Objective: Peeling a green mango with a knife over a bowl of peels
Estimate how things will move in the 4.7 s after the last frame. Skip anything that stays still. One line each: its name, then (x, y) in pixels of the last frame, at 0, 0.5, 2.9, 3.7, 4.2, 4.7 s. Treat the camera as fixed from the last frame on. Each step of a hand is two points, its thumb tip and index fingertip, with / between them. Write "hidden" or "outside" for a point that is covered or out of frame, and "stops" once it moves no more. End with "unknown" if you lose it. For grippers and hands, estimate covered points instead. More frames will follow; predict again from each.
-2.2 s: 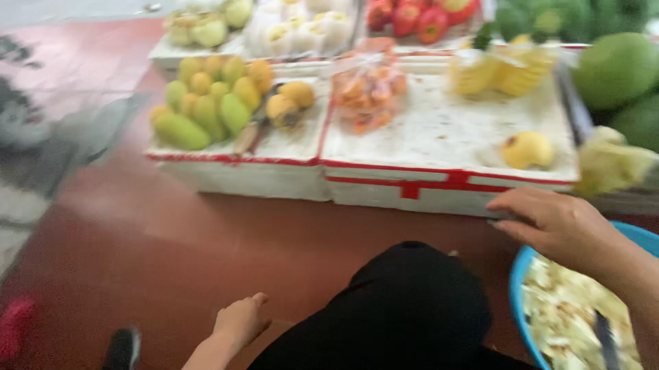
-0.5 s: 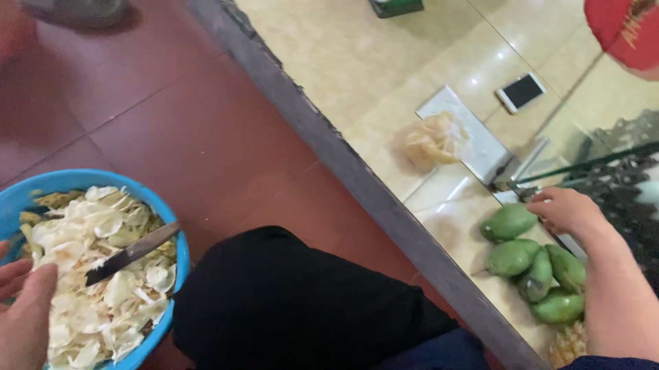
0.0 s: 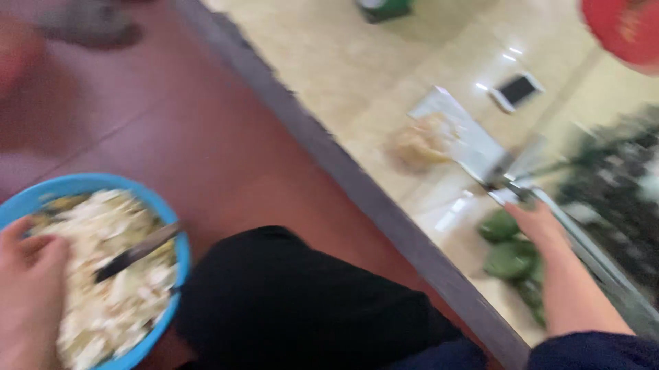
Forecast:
slender green mango: (499, 225) hidden (110, 315) stops
left hand: (59, 248)/(25, 223) outside outside outside (41, 243)/outside (17, 236)/outside
right hand: (506, 206)/(537, 206) (455, 187)/(457, 156) unknown

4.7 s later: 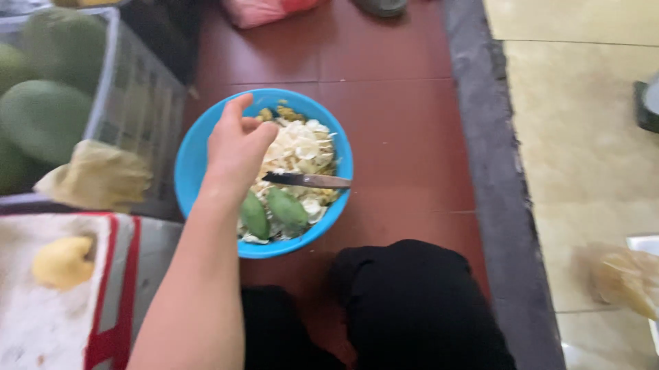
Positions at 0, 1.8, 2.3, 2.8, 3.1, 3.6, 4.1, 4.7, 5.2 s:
dark green mango: hidden hidden hidden hidden (325, 208) (299, 197) stops
bright green mango: hidden hidden hidden hidden hidden hidden hidden (561, 333) (310, 167)
left hand: (273, 130)/(251, 99) (234, 124)/(205, 89) (235, 126)/(207, 89) (236, 124)/(212, 86) (214, 127)/(188, 90) (237, 125)/(215, 83) (252, 135)/(234, 95) (235, 131)/(236, 137) (203, 154)/(178, 110)

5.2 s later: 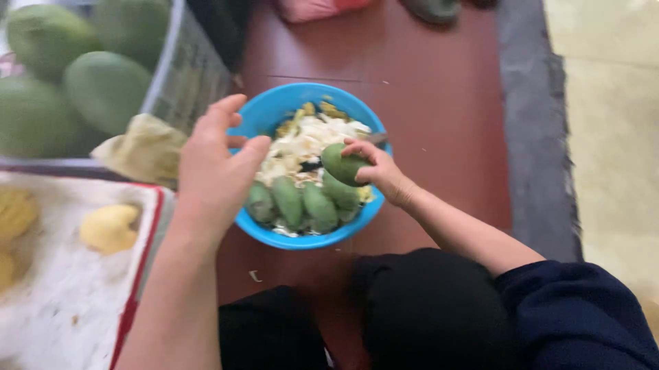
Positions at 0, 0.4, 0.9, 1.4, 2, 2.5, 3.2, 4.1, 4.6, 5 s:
knife with dark blade and wooden handle: (350, 148) (350, 148) (350, 148) (344, 163) (353, 153) (344, 131) (342, 133) (355, 141) (354, 137) (348, 134)
bright green mango: (346, 164) (298, 178) stops
left hand: (260, 146)/(239, 100) (227, 141)/(185, 96) (288, 119)/(280, 93) (256, 160)/(236, 124) (252, 156)/(247, 145) (265, 159)/(259, 152) (258, 162)/(251, 139) (244, 176)/(246, 181) (240, 173)/(242, 178) (274, 174)/(270, 175)
right hand: (361, 177)/(342, 156) (324, 177)/(328, 183) (302, 141)/(307, 126) (352, 166)/(339, 152) (378, 162)/(364, 136) (351, 139)/(345, 122) (349, 142)/(347, 133) (367, 151)/(362, 140) (366, 146)/(361, 137) (360, 144)/(355, 135)

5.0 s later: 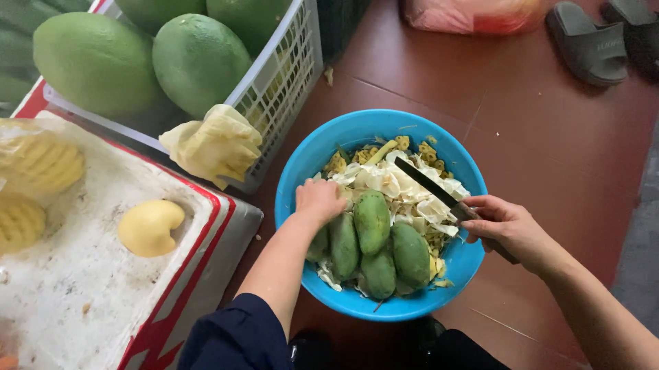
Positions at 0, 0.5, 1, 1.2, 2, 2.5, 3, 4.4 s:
knife with dark blade and wooden handle: (456, 207) (461, 205) (460, 204) (466, 201) (471, 187) (442, 184) (430, 179) (419, 188)
handful of white peels: hidden (398, 183) (398, 183) (398, 183) (416, 174) (422, 200) (414, 195) (409, 215)
left hand: (340, 203)/(333, 200) (316, 181)/(312, 161) (342, 193)/(341, 188) (340, 186)/(338, 180) (407, 174)/(402, 171) (420, 193)/(418, 179) (415, 181)/(412, 179) (426, 191)/(421, 190)
right hand: (467, 224)/(460, 206) (472, 222)/(462, 205) (471, 224)/(462, 201) (474, 220)/(468, 198) (476, 205)/(474, 184) (443, 216)/(444, 183) (431, 217)/(432, 186) (427, 230)/(423, 201)

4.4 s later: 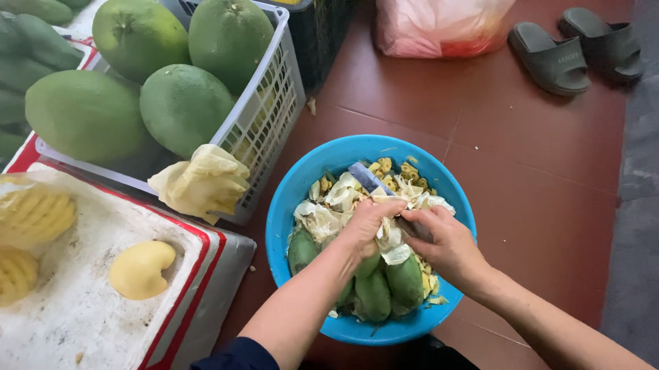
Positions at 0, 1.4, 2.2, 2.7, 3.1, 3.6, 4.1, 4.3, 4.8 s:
knife with dark blade and wooden handle: (395, 203) (423, 213) (395, 217) (395, 217) (395, 217) (395, 217) (440, 213) stops
handful of white peels: (389, 230) (350, 185) hidden hidden hidden hidden hidden hidden hidden
left hand: (403, 206)/(398, 205) (321, 175)/(291, 152) (254, 275)/(247, 259) (241, 324)/(233, 303) (283, 304)/(275, 284) (291, 303)/(284, 282) (280, 316)/(272, 295) stops
right hand: (407, 244)/(401, 215) (441, 238)/(439, 202) unknown

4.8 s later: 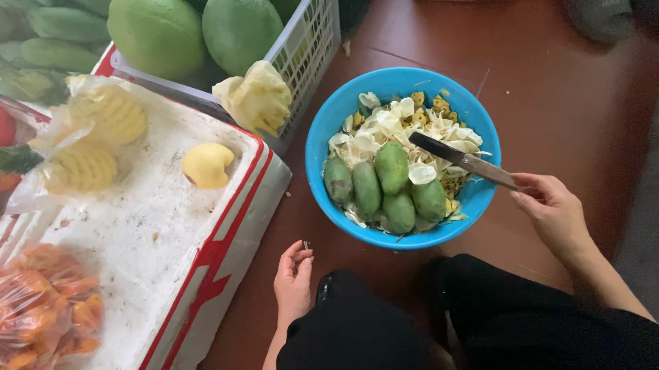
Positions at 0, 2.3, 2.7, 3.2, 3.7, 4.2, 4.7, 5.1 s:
knife with dark blade and wooden handle: (465, 161) (449, 161) (449, 161) (453, 165) (450, 171) (462, 218) (403, 226) (404, 224)
bright green mango: (391, 168) (391, 168) (391, 168) (391, 168) (387, 173) (368, 187) (356, 200) (359, 198)
left hand: (308, 262)/(302, 244) (348, 285)/(332, 276) (343, 291)/(332, 277) (358, 176)/(349, 174) (397, 171)/(367, 170) (364, 203)/(361, 172) (358, 219)/(349, 187) (364, 220)/(351, 185)
right hand: (517, 197)/(514, 182) (488, 279)/(484, 259) (526, 237)/(519, 213) (467, 177)/(457, 148) (463, 185)/(458, 153) (457, 191)/(443, 163) (420, 231)/(410, 196) (417, 230)/(412, 193)

